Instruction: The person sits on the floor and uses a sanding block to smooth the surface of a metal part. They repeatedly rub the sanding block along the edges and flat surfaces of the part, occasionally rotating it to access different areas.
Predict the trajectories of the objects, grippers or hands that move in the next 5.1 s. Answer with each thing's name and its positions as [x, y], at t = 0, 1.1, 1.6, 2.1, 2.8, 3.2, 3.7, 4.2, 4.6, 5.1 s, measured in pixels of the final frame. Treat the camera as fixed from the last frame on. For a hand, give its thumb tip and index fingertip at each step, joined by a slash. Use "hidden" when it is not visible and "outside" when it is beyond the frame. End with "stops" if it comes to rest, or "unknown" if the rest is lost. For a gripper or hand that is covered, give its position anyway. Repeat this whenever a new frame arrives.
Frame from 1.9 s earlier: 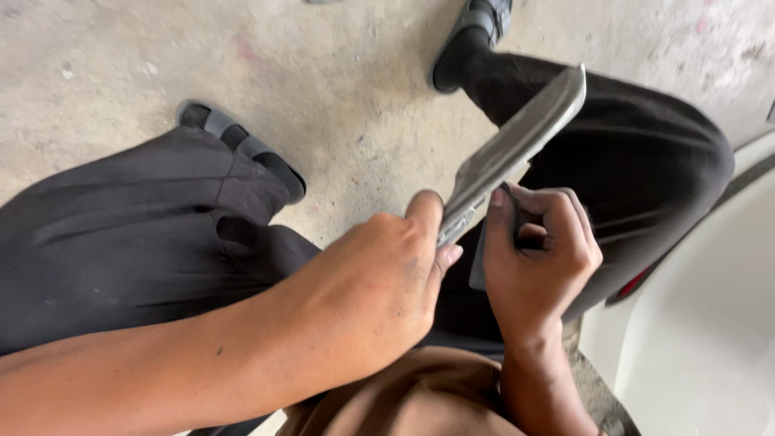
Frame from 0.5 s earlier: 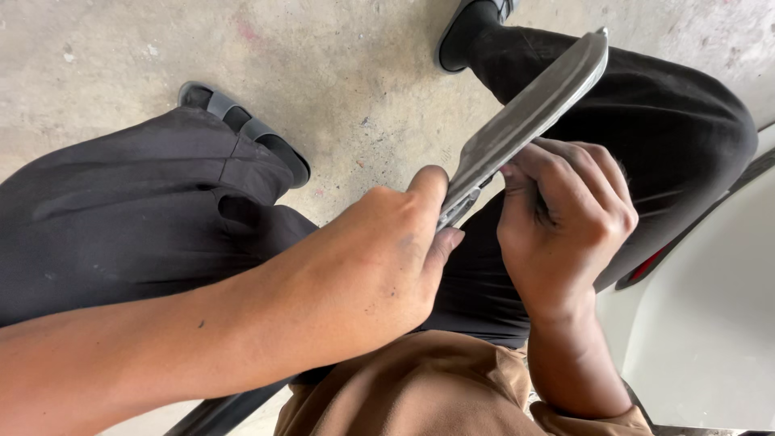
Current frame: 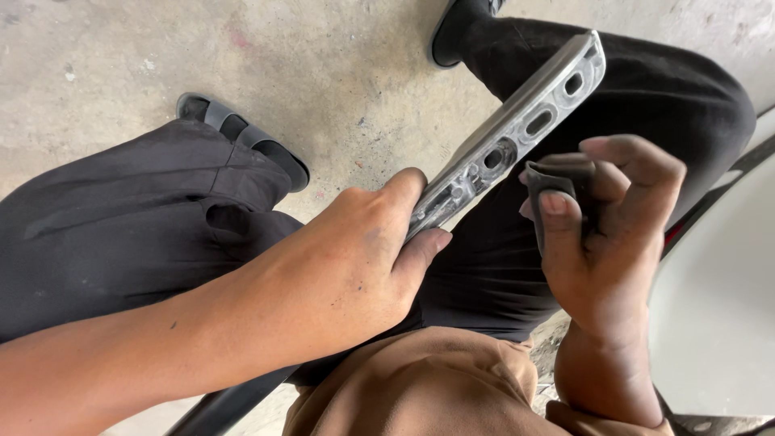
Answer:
gray metal bracket with black tube: [457, 190] [462, 197] [475, 217] [464, 236] [458, 201] [461, 208] [463, 198] [451, 191] [447, 199] [437, 209]
dark gray sandpaper block: [559, 194] [545, 174] [578, 187] [570, 206] [664, 191] [545, 239] [588, 227] [522, 181] [512, 178] [511, 180]
left hand: [446, 244]/[412, 246] [452, 248]/[414, 254] [464, 282]/[432, 274] [462, 293]/[428, 280] [451, 257]/[418, 257] [454, 255]/[417, 253] [453, 246]/[420, 248] [449, 235]/[417, 237] [444, 248]/[417, 244] [427, 263]/[395, 257]
right hand: [549, 186]/[583, 160] [506, 177]/[487, 170] [551, 208]/[521, 206] [599, 241]/[556, 240] [675, 207]/[645, 158] [543, 217]/[595, 172] [591, 200]/[584, 181] [498, 154]/[549, 140] [480, 151]/[524, 138] [461, 169]/[519, 143]

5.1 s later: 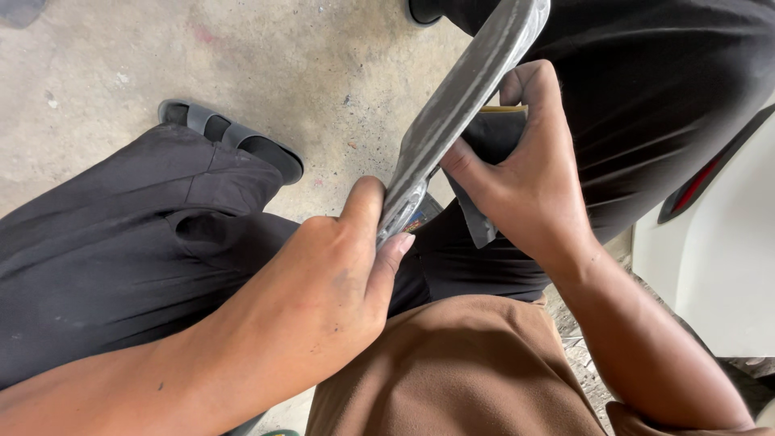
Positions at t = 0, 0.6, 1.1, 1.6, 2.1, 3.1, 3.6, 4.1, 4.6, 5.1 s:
right hand: [433, 138]/[495, 99] [459, 164]/[508, 85] [445, 146]/[502, 89] [463, 160]/[512, 100] [426, 151]/[454, 81] [441, 156]/[478, 92] [478, 165]/[512, 118] [464, 153]/[510, 116] [469, 169]/[506, 113] [442, 144]/[481, 97]

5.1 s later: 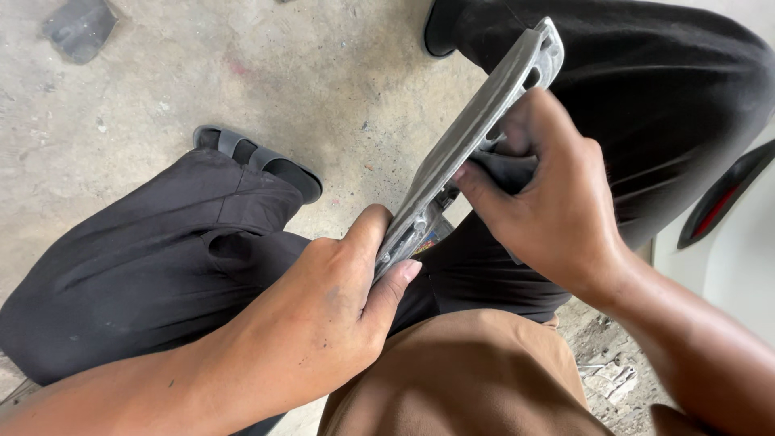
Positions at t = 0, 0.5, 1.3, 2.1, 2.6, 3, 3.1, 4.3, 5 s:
gray metal bracket with black tube: [415, 214] [421, 219] [416, 215] [423, 220] [432, 226] [427, 218] [425, 215] [396, 158] [412, 182]
dark gray sandpaper block: [506, 172] [495, 189] [507, 171] [502, 183] [602, 202] [533, 225] [533, 225] [444, 183] [411, 249]
left hand: [410, 272]/[380, 267] [414, 274]/[385, 264] [413, 272]/[381, 270] [421, 275]/[393, 267] [427, 279]/[399, 273] [423, 268]/[393, 267] [423, 265]/[394, 263] [460, 229]/[410, 108] [473, 338]/[404, 151]
right hand: [456, 173]/[493, 132] [463, 195]/[499, 154] [460, 171]/[487, 134] [486, 198]/[515, 172] [551, 179]/[613, 188] [510, 204]/[517, 191] [526, 206]/[522, 195] [477, 145]/[479, 125] [562, 52]/[482, 61]

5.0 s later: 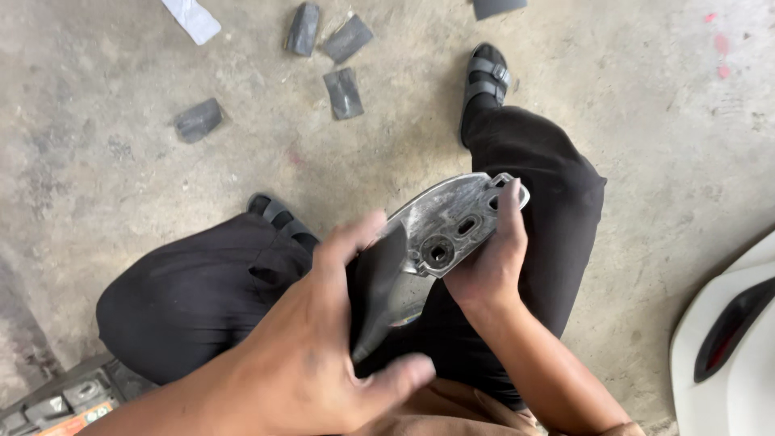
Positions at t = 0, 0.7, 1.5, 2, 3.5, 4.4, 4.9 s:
gray metal bracket with black tube: [406, 260] [386, 290] [384, 281] [376, 279] [381, 274] [377, 276] [391, 276]
dark gray sandpaper block: [378, 291] [410, 338] [425, 313] [430, 312] [439, 325] [432, 317] [432, 321]
left hand: [413, 365]/[383, 228] [451, 352]/[453, 291] [432, 326]/[425, 274] [422, 313]/[426, 267] [427, 324]/[437, 272] [427, 316]/[439, 271] [433, 314]/[444, 278]
right hand: [520, 183]/[464, 182] [538, 198]/[473, 194] [528, 202]/[466, 197] [518, 203]/[463, 198] [521, 198]/[466, 195] [514, 206]/[461, 202] [515, 208]/[465, 204]

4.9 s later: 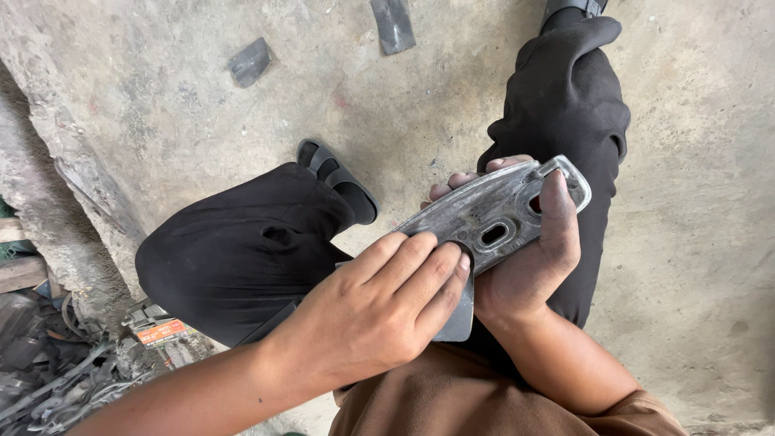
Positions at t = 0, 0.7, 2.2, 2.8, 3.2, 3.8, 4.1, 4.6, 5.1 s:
gray metal bracket with black tube: [400, 248] [400, 249] [409, 244] stops
dark gray sandpaper block: [436, 305] [424, 297] [420, 300] [425, 306] [430, 301] [431, 302] [423, 306] [429, 304] [418, 318]
left hand: [439, 297]/[457, 259] [436, 294]/[450, 251] [425, 295]/[446, 256] [427, 300]/[444, 268] [434, 295]/[453, 261] [437, 301]/[454, 267] [425, 300]/[443, 263] [436, 299]/[453, 265] [414, 318]/[438, 278]

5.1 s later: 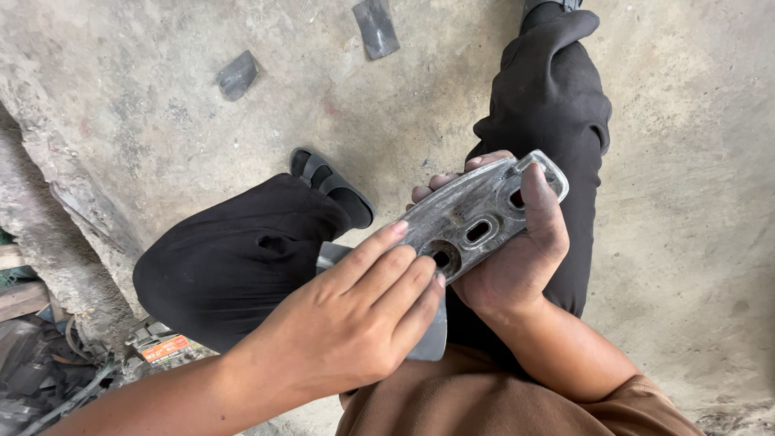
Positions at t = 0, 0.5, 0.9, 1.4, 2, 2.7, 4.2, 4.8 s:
gray metal bracket with black tube: [406, 242] [395, 279] [402, 230] [392, 219] [406, 230] [407, 239] [427, 236] [426, 233]
dark gray sandpaper block: [415, 317] [371, 127] [408, 100] [427, 242] [441, 268] [493, 308] [516, 307] [476, 292]
left hand: [412, 318]/[432, 277] [370, 89]/[386, 65] [406, 60]/[414, 19] [431, 181]/[462, 188] [437, 195]/[472, 224] [445, 204]/[464, 248] [443, 235]/[450, 239] [441, 233]/[451, 236]
right hand: [542, 167]/[481, 166] [589, 165]/[503, 156] [584, 121]/[495, 102] [562, 84]/[468, 71] [611, 202]/[498, 115] [516, 270]/[505, 227] [511, 304]/[506, 266] [468, 302]/[474, 242]

